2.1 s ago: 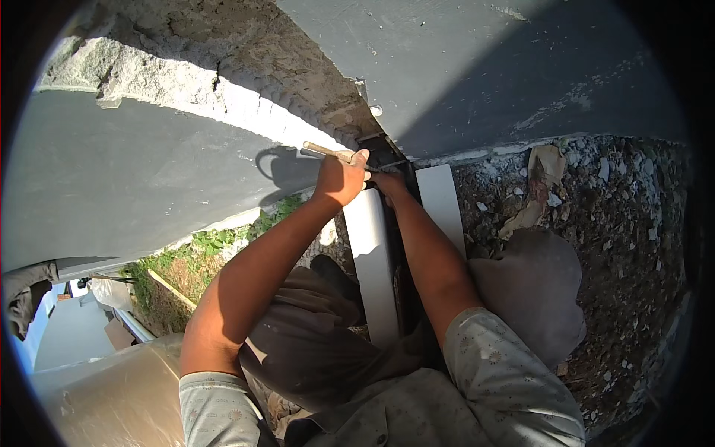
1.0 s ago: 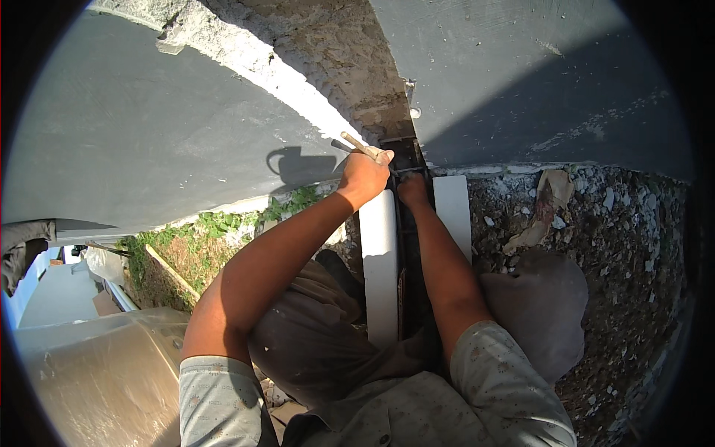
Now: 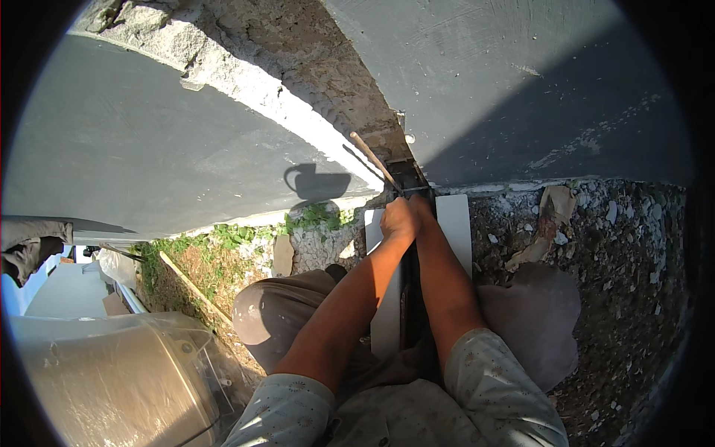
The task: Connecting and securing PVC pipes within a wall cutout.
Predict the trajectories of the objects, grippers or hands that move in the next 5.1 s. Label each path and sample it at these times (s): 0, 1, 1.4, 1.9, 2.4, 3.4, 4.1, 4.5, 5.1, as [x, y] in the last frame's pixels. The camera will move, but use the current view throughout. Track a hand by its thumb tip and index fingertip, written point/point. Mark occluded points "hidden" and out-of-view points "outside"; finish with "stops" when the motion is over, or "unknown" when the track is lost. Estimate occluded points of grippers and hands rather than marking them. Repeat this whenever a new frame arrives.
steel rebar rod: [375, 161] [375, 161] [372, 141] [366, 165] [357, 169] [361, 167] [366, 166] [368, 165] [396, 151]
left hand: [417, 206]/[405, 211] [419, 195]/[420, 200] [385, 152]/[379, 156] [386, 170]/[386, 174] [392, 171]/[391, 172] [388, 173]/[388, 176] [388, 173]/[388, 175] [388, 173]/[388, 175] [403, 161]/[403, 165]
right hand: [411, 200]/[411, 200] [400, 198]/[400, 198] [405, 193]/[404, 201] [414, 191]/[409, 191] [416, 202]/[413, 196] [411, 191]/[416, 192] [413, 207]/[412, 192] [411, 203]/[410, 198] [401, 161]/[406, 165]

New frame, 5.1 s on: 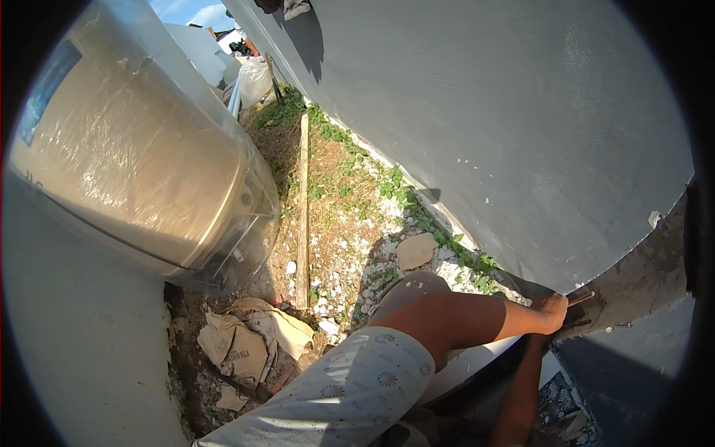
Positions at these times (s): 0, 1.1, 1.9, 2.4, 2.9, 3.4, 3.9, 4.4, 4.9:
left hand: [561, 307]/[556, 308] [559, 310]/[548, 302] [496, 323]/[482, 306] [436, 293]/[421, 293] [274, 349]/[275, 366] [133, 8]/[147, 1] outside outside outside/[174, 0]
right hand: [551, 299]/[548, 304] [541, 338]/[540, 334] outside/[550, 444] outside/[560, 434] [577, 327]/[583, 325] [542, 127]/[552, 149] [381, 57]/[390, 66] [334, 56]/[340, 63] [286, 47]/[290, 50]

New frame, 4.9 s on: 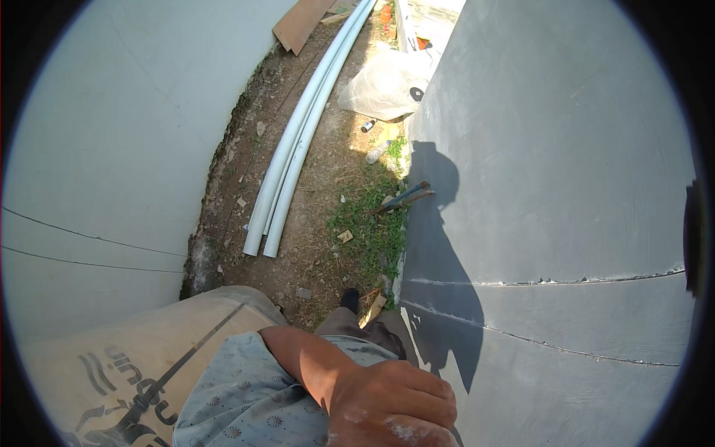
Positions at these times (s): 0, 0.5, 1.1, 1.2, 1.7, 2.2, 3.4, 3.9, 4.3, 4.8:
long-handled metal pincers: hidden [411, 43] [411, 43] [411, 43] [411, 43] [411, 43] [326, 41] [301, 83] [280, 125] [251, 200]
left hand: outside [361, 32]/[308, 4] outside outside outside [323, 5]/[324, 8] [312, 19]/[315, 23] [294, 2]/[290, 8] outside outside/[297, 7]
right hand: [433, 347]/[432, 345] [413, 267]/[412, 266] [406, 147]/[405, 148] [400, 146]/[399, 148] [376, 91]/[375, 93] [390, 48]/[391, 51] [331, 40]/[333, 41] [293, 70]/[291, 71] [260, 121]/[258, 123] [248, 198]/[245, 200]

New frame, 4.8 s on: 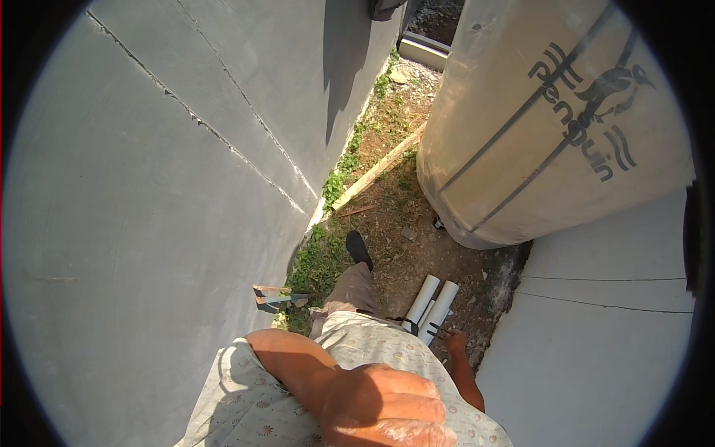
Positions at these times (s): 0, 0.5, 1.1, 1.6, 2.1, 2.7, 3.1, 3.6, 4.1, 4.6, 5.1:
long-handled metal pincers: [442, 332] [438, 205] [410, 91] [439, 80] [454, 81] [477, 58] [491, 40] outside outside [429, 21] [420, 37]
left hand: outside outside [376, 14]/[379, 21] [382, 13]/[383, 23] outside/[396, 3] [405, 13]/[401, 17] [428, 16]/[425, 21] [429, 1]/[427, 6] [445, 1]/[448, 5] [410, 27]/[410, 30] [406, 23]/[402, 25]
right hand: [446, 335]/[449, 334] [437, 210]/[442, 207] [407, 97]/[413, 99] [441, 83]/[443, 86] [457, 82]/[458, 85] [478, 59]/[480, 62] [491, 38]/[493, 42] outside outside [422, 24]/[424, 27] [416, 39]/[417, 41]

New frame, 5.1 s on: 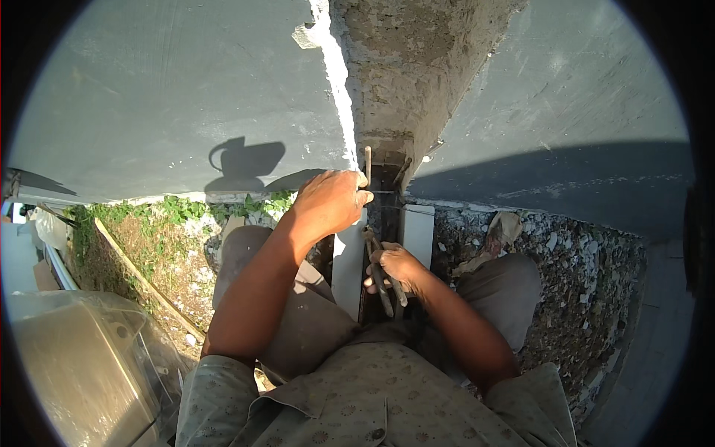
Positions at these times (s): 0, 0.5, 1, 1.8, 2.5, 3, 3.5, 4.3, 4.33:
long-handled metal pincers: [382, 272] [386, 253] [384, 241] hidden hidden [392, 218] [382, 214] stops
left hand: [368, 195]/[363, 186] [381, 181]/[378, 170] [389, 215]/[392, 202] [419, 225]/[417, 219] [418, 220]/[415, 221] [414, 238]/[411, 237] [396, 243]/[395, 244] [394, 227]/[379, 225] [396, 230]/[380, 221]
right hand: [370, 256]/[369, 260] [377, 239]/[378, 239] [361, 225]/[365, 220] [377, 216]/[380, 211] [389, 211]/[392, 207] [381, 214]/[382, 214] [370, 218]/[372, 222] [376, 217]/[375, 208] [376, 218]/[375, 208]

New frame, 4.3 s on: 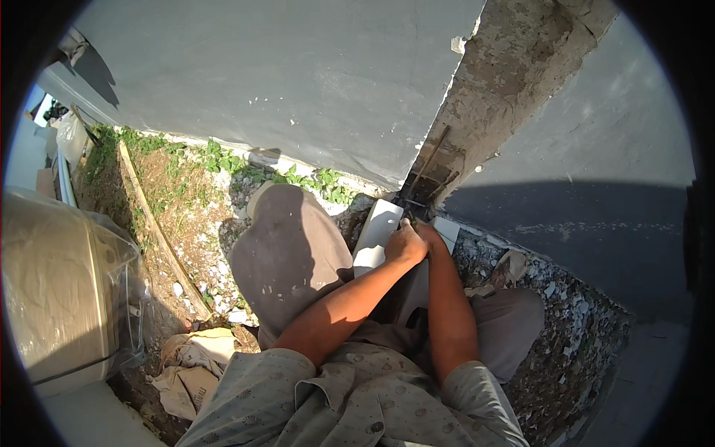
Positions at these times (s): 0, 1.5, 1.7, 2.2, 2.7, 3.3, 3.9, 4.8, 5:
left hand: [424, 236]/[410, 225] [427, 245]/[409, 239] [428, 245]/[420, 243] [416, 238]/[407, 238] [433, 154]/[430, 150] [437, 152]/[430, 155] [441, 156]/[431, 152] stops
right hand: [403, 225]/[403, 217] [412, 211]/[404, 223] [403, 212]/[407, 217] [405, 235]/[414, 226] [404, 238]/[419, 223] [405, 238]/[418, 226] [405, 237]/[411, 244] [407, 243]/[417, 235] [423, 241]/[431, 230]

